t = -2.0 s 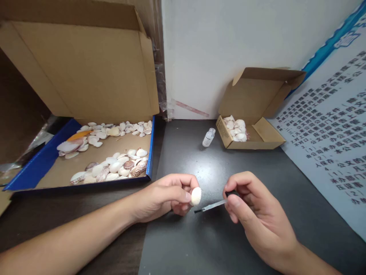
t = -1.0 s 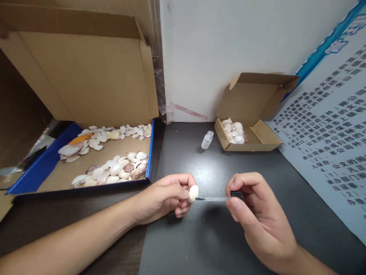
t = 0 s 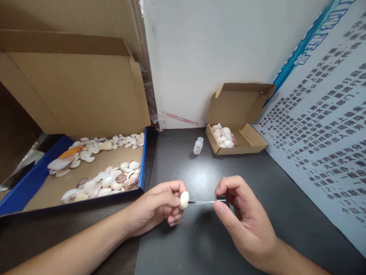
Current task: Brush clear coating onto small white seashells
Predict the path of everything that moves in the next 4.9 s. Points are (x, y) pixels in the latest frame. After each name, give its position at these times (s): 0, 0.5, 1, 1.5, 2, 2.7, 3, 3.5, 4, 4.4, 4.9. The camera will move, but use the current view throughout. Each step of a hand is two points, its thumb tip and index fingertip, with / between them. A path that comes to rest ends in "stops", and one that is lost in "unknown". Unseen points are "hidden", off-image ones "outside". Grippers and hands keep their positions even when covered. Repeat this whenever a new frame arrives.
right hand: (214, 202)/(218, 201) (213, 201)/(217, 201) (213, 199)/(215, 200) (212, 200)/(214, 199) (215, 199)/(213, 213) (215, 205)/(212, 209) (210, 205)/(211, 201) (209, 205)/(211, 202) (211, 201)/(212, 202) (216, 198)/(213, 204) (211, 198)/(201, 199)

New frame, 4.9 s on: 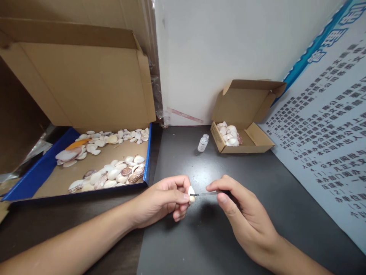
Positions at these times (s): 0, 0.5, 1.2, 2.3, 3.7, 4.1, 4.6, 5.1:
right hand: (217, 194)/(207, 195) (221, 192)/(210, 189) (217, 197)/(211, 197) (220, 194)/(215, 192) (216, 196)/(214, 202) (216, 199)/(213, 200) (219, 195)/(215, 193) (223, 193)/(213, 194)

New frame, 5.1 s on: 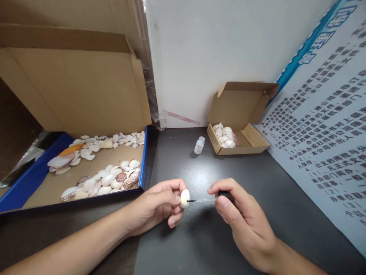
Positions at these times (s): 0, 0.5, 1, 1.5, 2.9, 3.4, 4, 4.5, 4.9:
small white ribbed seashell: (185, 199) (181, 187) (177, 184) (175, 184) (172, 185) (174, 187) (172, 183) stops
applicator brush with black cap: (212, 199) (205, 190) (201, 184) (194, 179) (195, 185) (195, 184) (196, 187) stops
left hand: (184, 201)/(181, 202) (180, 190)/(178, 191) (177, 185)/(174, 189) (175, 185)/(171, 189) (173, 187)/(168, 192) (176, 188)/(171, 192) (175, 185)/(170, 190) stops
right hand: (218, 197)/(209, 199) (211, 185)/(203, 192) (205, 179)/(202, 188) (198, 175)/(195, 184) (198, 178)/(193, 186) (197, 181)/(196, 189) (200, 186)/(197, 193) (196, 190)/(195, 197) (198, 189)/(196, 197)

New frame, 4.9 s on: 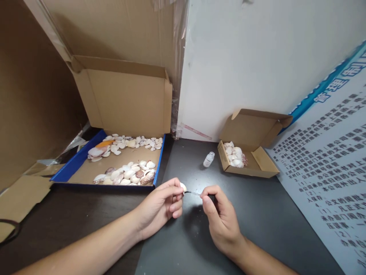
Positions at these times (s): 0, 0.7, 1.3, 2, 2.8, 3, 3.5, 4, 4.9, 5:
right hand: (204, 197)/(201, 204) (200, 203)/(198, 208) (202, 200)/(199, 205) (205, 199)/(199, 205) (204, 202)/(198, 209) (204, 205)/(199, 210) (201, 201)/(200, 209) (201, 206)/(199, 211) (202, 207)/(197, 213) (200, 206)/(196, 212)

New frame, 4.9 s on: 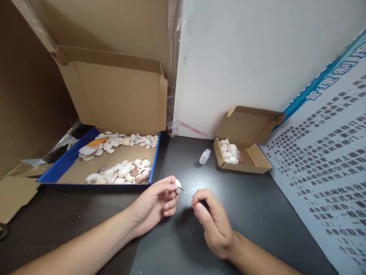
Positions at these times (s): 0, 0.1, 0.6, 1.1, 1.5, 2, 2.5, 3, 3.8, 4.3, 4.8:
small white ribbed seashell: (178, 186) (178, 186) (177, 185) (178, 187) (179, 187) (179, 188) (180, 191) (179, 188) (178, 192) stops
left hand: (178, 187)/(174, 190) (178, 187)/(174, 190) (178, 187)/(174, 190) (178, 188)/(174, 190) (179, 188)/(175, 190) (178, 190)/(176, 191) (179, 192)/(177, 192) (177, 189)/(175, 190) (177, 193)/(175, 194) (177, 195)/(176, 196) (180, 195)/(177, 196)
right hand: (197, 204)/(193, 210) (195, 203)/(192, 210) (194, 201)/(194, 213) (192, 201)/(192, 212) (191, 204)/(191, 214) (194, 204)/(193, 214) (194, 212)/(193, 220) (197, 206)/(198, 217) (195, 213)/(195, 218) (199, 213)/(197, 216) (199, 216)/(196, 219)

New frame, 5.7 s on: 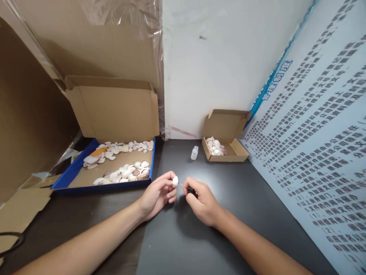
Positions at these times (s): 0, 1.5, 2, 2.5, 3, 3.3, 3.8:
small white ribbed seashell: (175, 181) (180, 191) stops
applicator brush with black cap: (187, 188) (194, 190) (195, 194) (194, 194) (194, 193) (193, 197) (193, 191)
left hand: (176, 184)/(173, 184) (181, 192)/(177, 195) stops
right hand: (191, 195)/(189, 198) (201, 200)/(199, 203) (202, 204)/(200, 207) (202, 203)/(199, 206) (202, 204)/(199, 207) (202, 207)/(199, 211) (201, 203)/(198, 207)

